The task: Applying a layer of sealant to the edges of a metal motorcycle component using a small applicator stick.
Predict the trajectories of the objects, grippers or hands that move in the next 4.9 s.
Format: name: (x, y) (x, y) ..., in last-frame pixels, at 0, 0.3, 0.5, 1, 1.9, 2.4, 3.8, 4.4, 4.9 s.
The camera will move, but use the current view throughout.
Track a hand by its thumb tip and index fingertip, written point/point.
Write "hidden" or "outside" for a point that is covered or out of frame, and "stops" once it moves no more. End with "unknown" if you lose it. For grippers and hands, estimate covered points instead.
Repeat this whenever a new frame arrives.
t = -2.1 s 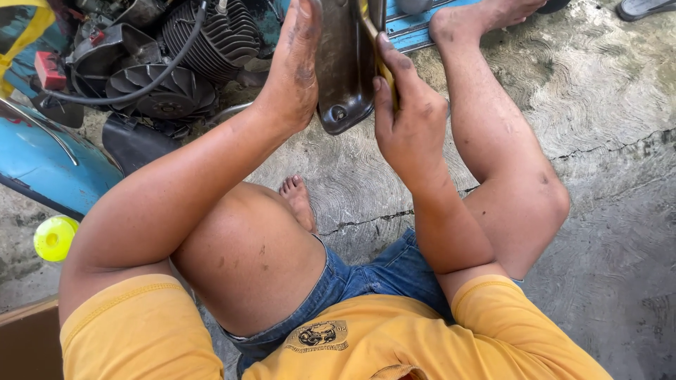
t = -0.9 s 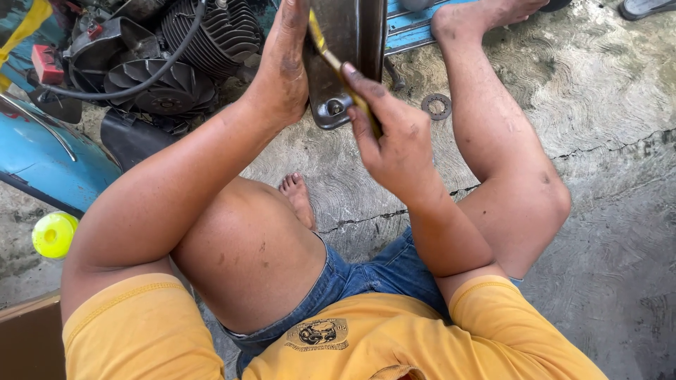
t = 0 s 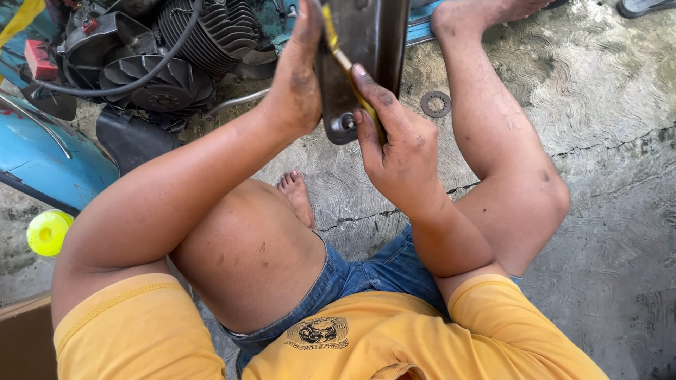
dark metal cover: (361, 53) (367, 66) (367, 64) (348, 62) (353, 63) (359, 64) (349, 53) (352, 56) (354, 61)
yellow-handled applicator brush: (348, 68) (392, 51) (362, 59) (373, 52) (387, 51) (390, 47) (350, 71) (367, 57) (380, 54)
left hand: (302, 16)/outside (331, 31)/outside (328, 25)/outside (306, 21)/outside (317, 22)/(368, 7) (343, 52)/(361, 14) (322, 19)/outside (337, 44)/(348, 3) (335, 42)/outside
right hand: (360, 113)/(359, 74) (396, 86)/(399, 51) (370, 103)/(371, 65) (382, 89)/(382, 54) (389, 79)/(391, 43) (392, 81)/(396, 43) (358, 109)/(357, 70) (373, 95)/(378, 57) (378, 87)/(387, 50)

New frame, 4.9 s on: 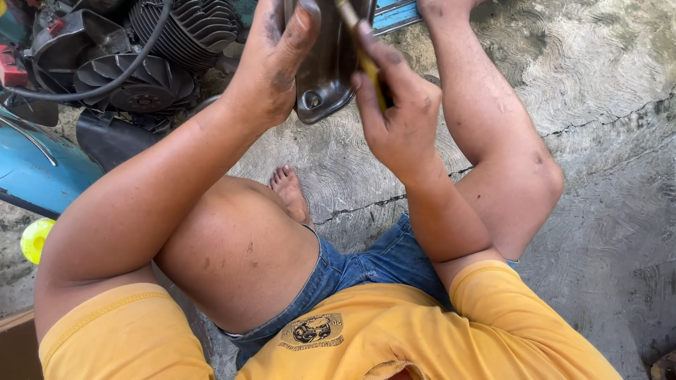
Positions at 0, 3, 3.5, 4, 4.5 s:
dark metal cover: (328, 47) hidden hidden (300, 44) (313, 34)
yellow-handled applicator brush: (357, 37) (327, 50) (329, 45) stops
right hand: (359, 73)/(364, 32) (335, 93)/(328, 62) (337, 90)/(332, 57) (343, 89)/(339, 48) (349, 93)/(346, 49)

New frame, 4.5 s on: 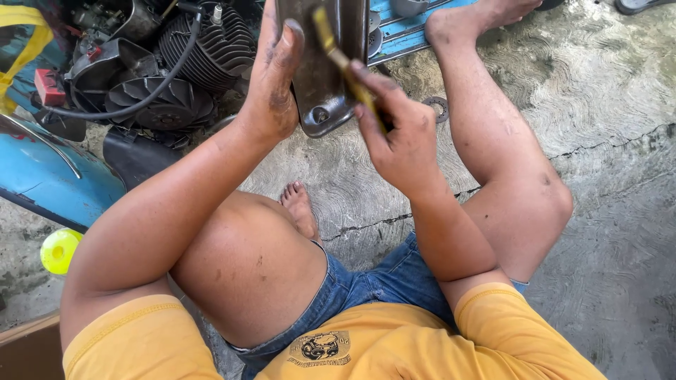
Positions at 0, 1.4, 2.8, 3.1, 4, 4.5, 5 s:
dark metal cover: (327, 55) (338, 61) (347, 65) (347, 62) (335, 51) (332, 57) (330, 61)
yellow-handled applicator brush: (346, 68) (361, 57) (359, 81) (398, 80) (391, 117) (397, 94) (373, 105)
left hand: (291, 40)/outside (282, 33)/outside (305, 31)/outside (305, 41)/outside (344, 107)/(339, 20) (333, 99)/(339, 26) (323, 80)/(334, 24)
right hand: (360, 109)/(358, 69) (364, 103)/(364, 68) (358, 115)/(356, 73) (395, 101)/(389, 58) (405, 113)/(383, 85) (402, 112)/(379, 87) (395, 113)/(374, 82)

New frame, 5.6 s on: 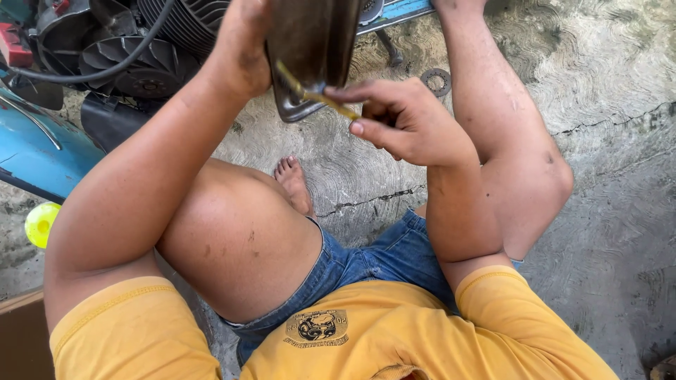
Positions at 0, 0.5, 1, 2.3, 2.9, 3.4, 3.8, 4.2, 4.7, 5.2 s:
dark metal cover: (311, 44) (328, 48) (336, 56) (327, 52) (325, 43) (322, 53) (315, 52) stops
yellow-handled applicator brush: (325, 101) (348, 39) (373, 38) (350, 44) (324, 56) (362, 42) (329, 52) (329, 50) (337, 49) (351, 46)
left hand: (280, 5)/(317, 17) outside outside (330, 45)/(340, 22) (278, 104)/(278, 80) (293, 56)/(289, 29) (279, 41)/(276, 16) (298, 40)/(302, 3) (261, 58)/(260, 30) (258, 102)/(258, 81)
right hand: (355, 129)/(333, 95) (349, 78)/(349, 42) (366, 63)/(371, 21) (350, 73)/(349, 32) (334, 91)/(328, 47) (362, 58)/(363, 17) (334, 83)/(334, 46) (336, 79)/(336, 43) (339, 80)/(341, 41) (350, 63)/(354, 22)

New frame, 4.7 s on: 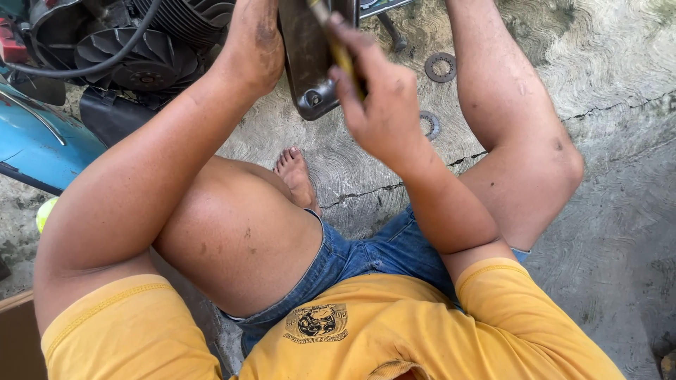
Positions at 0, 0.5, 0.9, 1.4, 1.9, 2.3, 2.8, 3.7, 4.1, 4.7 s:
dark metal cover: (313, 44) (310, 43) (305, 41) (313, 39) (323, 45) (332, 35) (339, 46) (345, 44) (347, 48) (339, 44)
yellow-handled applicator brush: (333, 37) (348, 33) (340, 35) (360, 36) (348, 42) (363, 38) (373, 46) (374, 38) (365, 49) (336, 72)
left hand: (255, 48)/(253, 18) (253, 94)/(253, 72) (252, 98)/(253, 79) (308, 10)/outside outside (312, 2)/outside (327, 36)/(354, 10) outside/(371, 8) (342, 9)/(365, 15) outside/(355, 10)
right hand: (336, 69)/(338, 28) (347, 51)/(351, 7) (338, 59)/(338, 19) (347, 47)/(349, 8) (345, 57)/(345, 18) (358, 54)/(366, 17) (375, 70)/(387, 31) (371, 70)/(383, 25) (368, 79)/(374, 41) (344, 110)/(342, 72)

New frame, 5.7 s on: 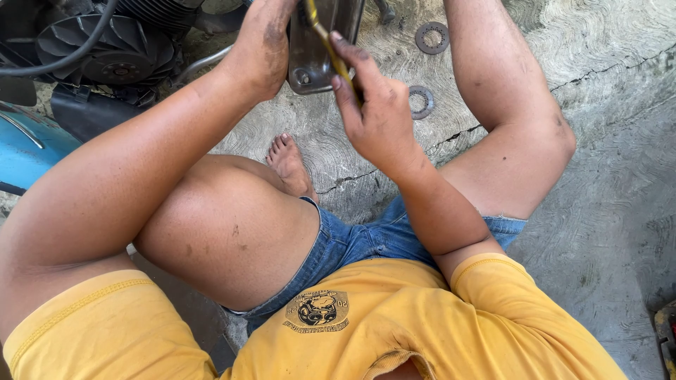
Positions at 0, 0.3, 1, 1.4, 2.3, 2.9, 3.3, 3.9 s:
dark metal cover: (319, 32) (327, 38) (324, 40) (324, 41) (329, 42) (336, 47) stops
yellow-handled applicator brush: (328, 46) (360, 33) (351, 35) (351, 40) (375, 35) (383, 28) (368, 38) (359, 44)
left hand: outside outside outside outside outside (322, 6)/(359, 2) (329, 12)/(355, 7) (325, 4)/(347, 3)
right hand: (338, 78)/(338, 37) (363, 51)/(365, 14) (354, 60)/(357, 29) (353, 67)/(355, 28) (372, 54)/(377, 13) (379, 46)/(393, 5) (366, 60)/(377, 11) (360, 75)/(364, 27)

